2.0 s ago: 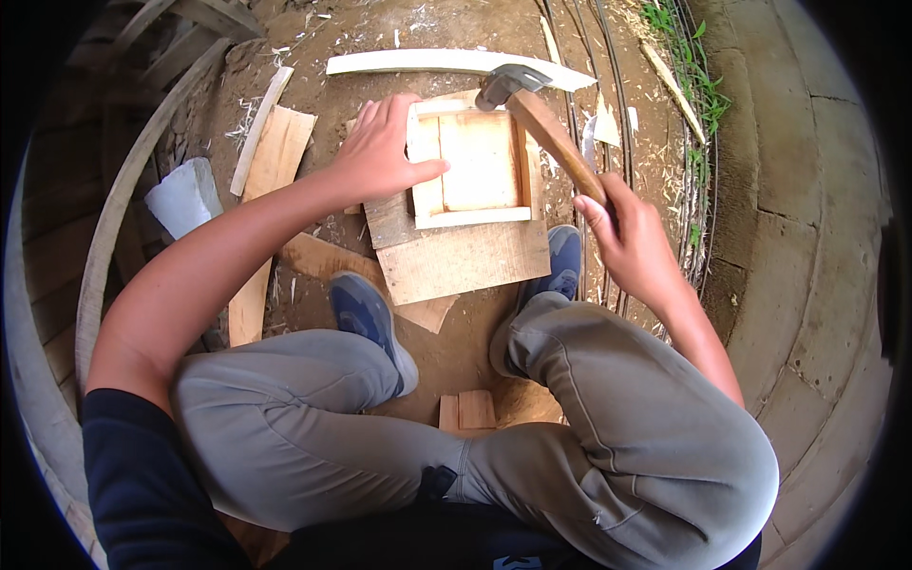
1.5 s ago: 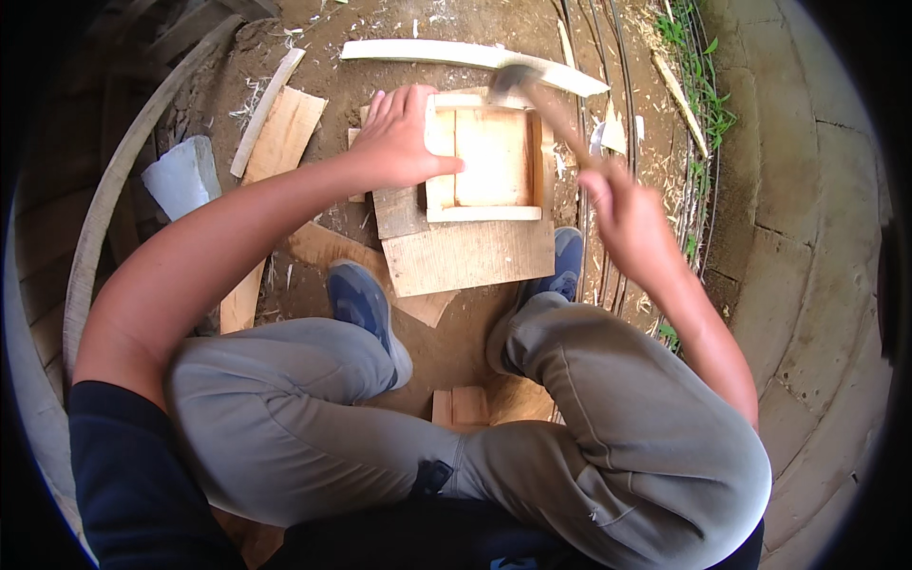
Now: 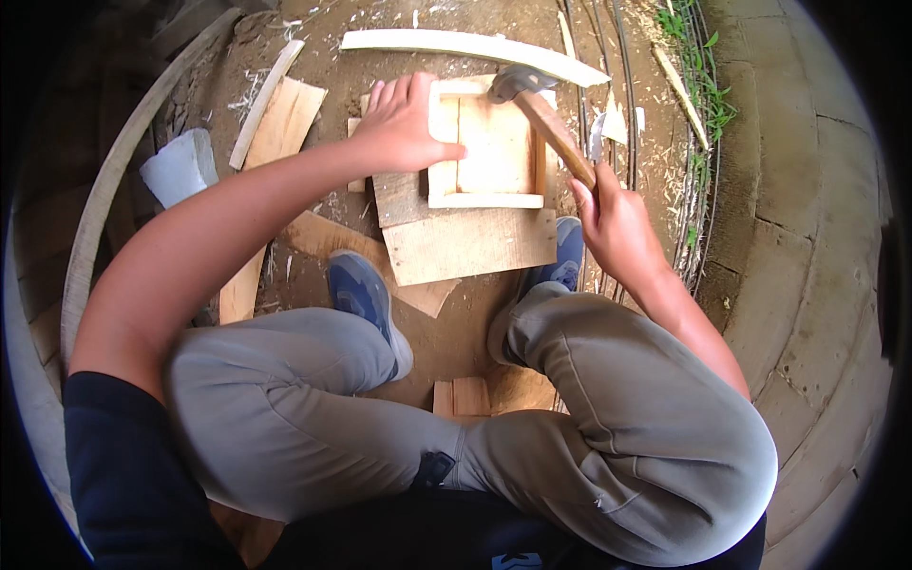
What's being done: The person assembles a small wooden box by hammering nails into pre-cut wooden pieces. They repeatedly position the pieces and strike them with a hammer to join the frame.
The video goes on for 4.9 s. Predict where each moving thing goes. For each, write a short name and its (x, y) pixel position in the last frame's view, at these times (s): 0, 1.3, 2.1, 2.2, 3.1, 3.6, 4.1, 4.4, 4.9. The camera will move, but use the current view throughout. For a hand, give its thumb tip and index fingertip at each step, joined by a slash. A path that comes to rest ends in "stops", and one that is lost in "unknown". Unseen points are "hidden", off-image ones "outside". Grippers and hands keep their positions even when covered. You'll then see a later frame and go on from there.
small wooden box: (487, 145) (489, 144) (484, 148) (482, 148) (485, 148) (514, 162) (523, 160) (525, 158) (518, 146)
claw hammer with wooden handle: (554, 133) (548, 133) (663, 128) (659, 131) (622, 127) (672, 138) (660, 141) (662, 138) (648, 139)
left hand: (459, 150)/(426, 77) (462, 149)/(427, 75) (486, 95)/(449, 82) (484, 93)/(449, 84) (450, 105)/(447, 88) (472, 143)/(507, 114) (480, 145)/(513, 109) (494, 135)/(506, 96) (462, 148)/(451, 110)
right hand: (574, 182)/(595, 188) (568, 183)/(589, 190) (654, 175)/(637, 194) (650, 178)/(636, 202) (628, 174)/(610, 196) (672, 177)/(653, 201) (662, 183)/(650, 209) (666, 186)/(653, 210) (655, 193)/(644, 220)

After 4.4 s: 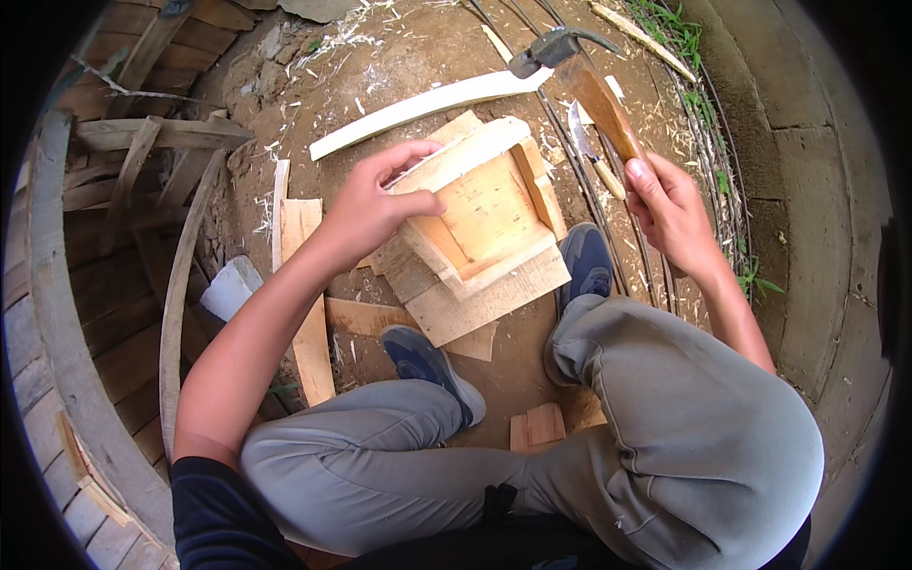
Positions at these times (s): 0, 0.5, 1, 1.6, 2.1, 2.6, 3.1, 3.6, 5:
small wooden box: (480, 207) (490, 186) (476, 187) (443, 196) (450, 189) (458, 184) (465, 182) stops
claw hammer with wooden handle: (603, 114) (590, 123) (602, 111) (578, 142) (567, 158) (572, 114) (546, 145) (555, 157) (565, 157)
left hand: (438, 204)/(442, 157) (440, 213)/(418, 182) (410, 169)/(426, 141) (424, 172)/(398, 124) (449, 177)/(438, 112) (453, 175)/(426, 139) (460, 175)/(427, 139) (464, 171)/(437, 137) (431, 159)/(427, 137)
right hand: (629, 162)/(632, 193) (619, 177)/(627, 207) (600, 168)/(606, 170) (599, 199)/(614, 207) (602, 202)/(614, 222) (610, 170)/(629, 171) (601, 181)/(628, 167) (604, 200)/(625, 198) (605, 200)/(622, 200)

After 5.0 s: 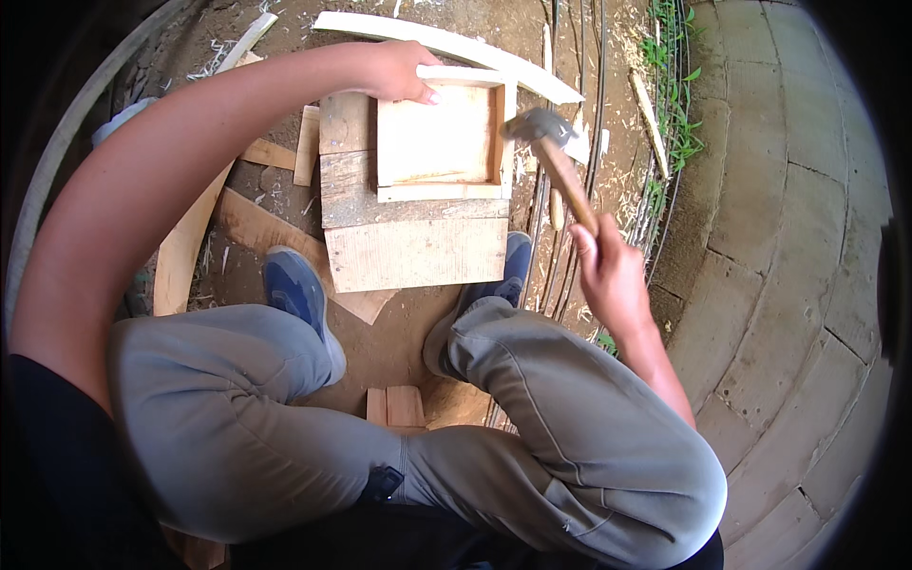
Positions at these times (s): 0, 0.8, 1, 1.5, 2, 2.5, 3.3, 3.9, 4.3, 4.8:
small wooden box: (445, 135) (442, 135) (443, 130) (435, 133) (449, 122) (426, 134) (438, 149) (425, 137) stops
claw hammer with wooden handle: (563, 174) (537, 176) (653, 155) (635, 160) (672, 177) (651, 175) (584, 189) stops
left hand: (432, 97)/(436, 75) (427, 102)/(430, 83) (431, 95)/(431, 79) (435, 90)/(443, 73) (416, 111)/(468, 79) (395, 216)/(436, 201) (433, 158)/(483, 120) (411, 44)/(424, 21) (423, 86)/(422, 59) (429, 61)/(431, 43)
right hand: (578, 229)/(588, 236) (555, 228)/(567, 234) (623, 217)/(620, 220) (625, 212)/(613, 229) (662, 205)/(640, 224) (641, 211)/(623, 232) (587, 234)/(578, 253) stops

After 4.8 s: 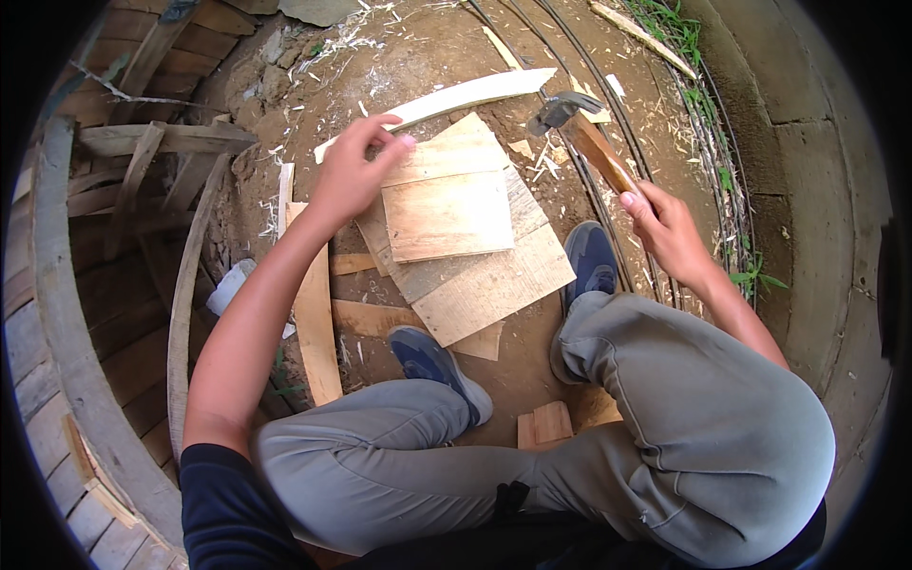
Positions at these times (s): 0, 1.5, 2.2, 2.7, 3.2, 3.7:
small wooden box: (446, 198) (449, 222) (438, 144) (444, 174) (440, 195) (451, 197)
claw hammer with wooden handle: (598, 154) (603, 153) (613, 138) stops
left hand: (401, 143)/(397, 126) (438, 238)/(409, 163) (420, 212)/(435, 172) (403, 145)/(397, 117) (390, 181)/(382, 161) (438, 186)/(478, 157)
right hand: (624, 196)/(634, 218) (626, 193)/(633, 215) (635, 180)/(638, 201) stops

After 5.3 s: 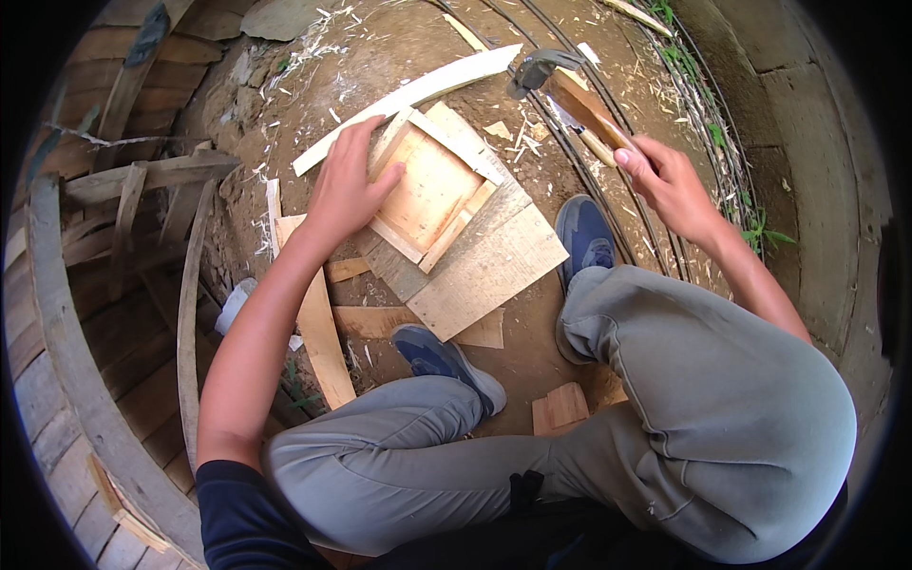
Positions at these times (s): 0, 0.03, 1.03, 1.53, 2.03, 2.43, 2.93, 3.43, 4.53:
small wooden box: (428, 190) (426, 190) (413, 200) (413, 199) (416, 201) (401, 210) (405, 180) (388, 134) (422, 115)
claw hammer with wooden handle: (586, 111) (584, 110) (570, 162) (574, 149) (565, 154) (548, 159) (560, 149) (560, 150) (512, 173)
left hand: (397, 162)/(389, 120) (397, 163)/(388, 124) (372, 160)/(369, 149) (369, 167)/(369, 135) (368, 169)/(366, 139) (366, 122)/(367, 125) (393, 187)/(372, 128) (422, 123)/(369, 102) (413, 77)/(408, 58)
right hand: (619, 151)/(632, 174) (618, 152)/(630, 173) (606, 197)/(619, 190) (608, 191)/(620, 190) (603, 195)/(614, 192) (581, 208)/(585, 211) (591, 194)/(596, 205) (600, 197)/(611, 208) (553, 199)/(573, 199)

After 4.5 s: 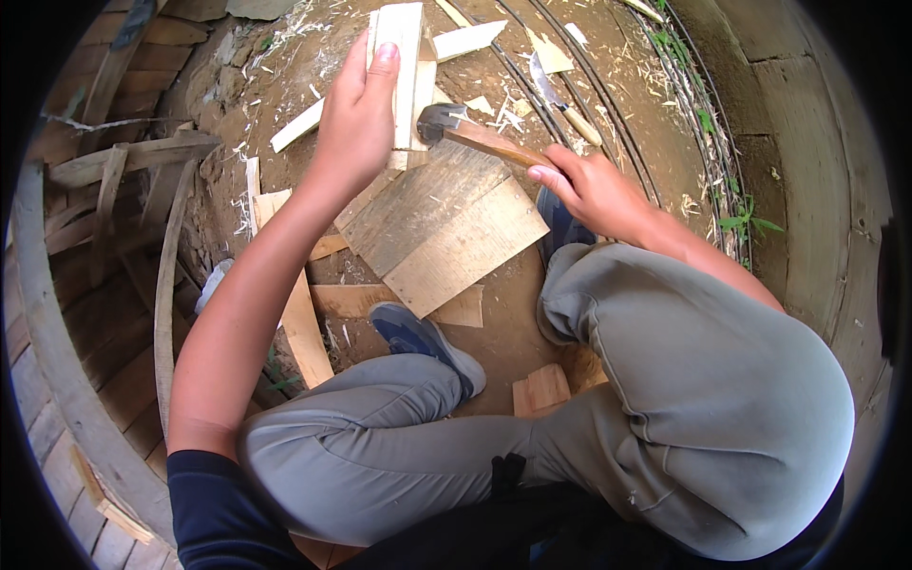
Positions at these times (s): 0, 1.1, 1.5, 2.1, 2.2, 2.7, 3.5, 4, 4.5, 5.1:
small wooden box: (402, 83) (401, 79) (396, 79) (398, 86) (394, 84) (395, 86) (398, 83) (402, 96) (406, 131) (407, 128)
claw hammer with wooden handle: (494, 145) (499, 150) (508, 145) (497, 147) (509, 151) (502, 153) (493, 154) (573, 68) (583, 79) (585, 75)
left hand: (394, 44)/(390, 27) (381, 47)/(382, 29) (378, 47)/(379, 27) (376, 53)/(376, 30) (373, 53)/(374, 30) (371, 54)/(374, 29) (370, 57)/(370, 29) (355, 84)/(341, 57) (368, 162)/(342, 114) (445, 173)/(460, 125)
right hand: (536, 172)/(557, 173) (529, 181)/(553, 174) (530, 182)/(554, 173) (535, 182)/(556, 174) (533, 185)/(555, 178) (530, 185)/(551, 173) (527, 185)/(548, 177) (591, 117)/(594, 135) (603, 121)/(608, 147) (607, 119)/(606, 147)

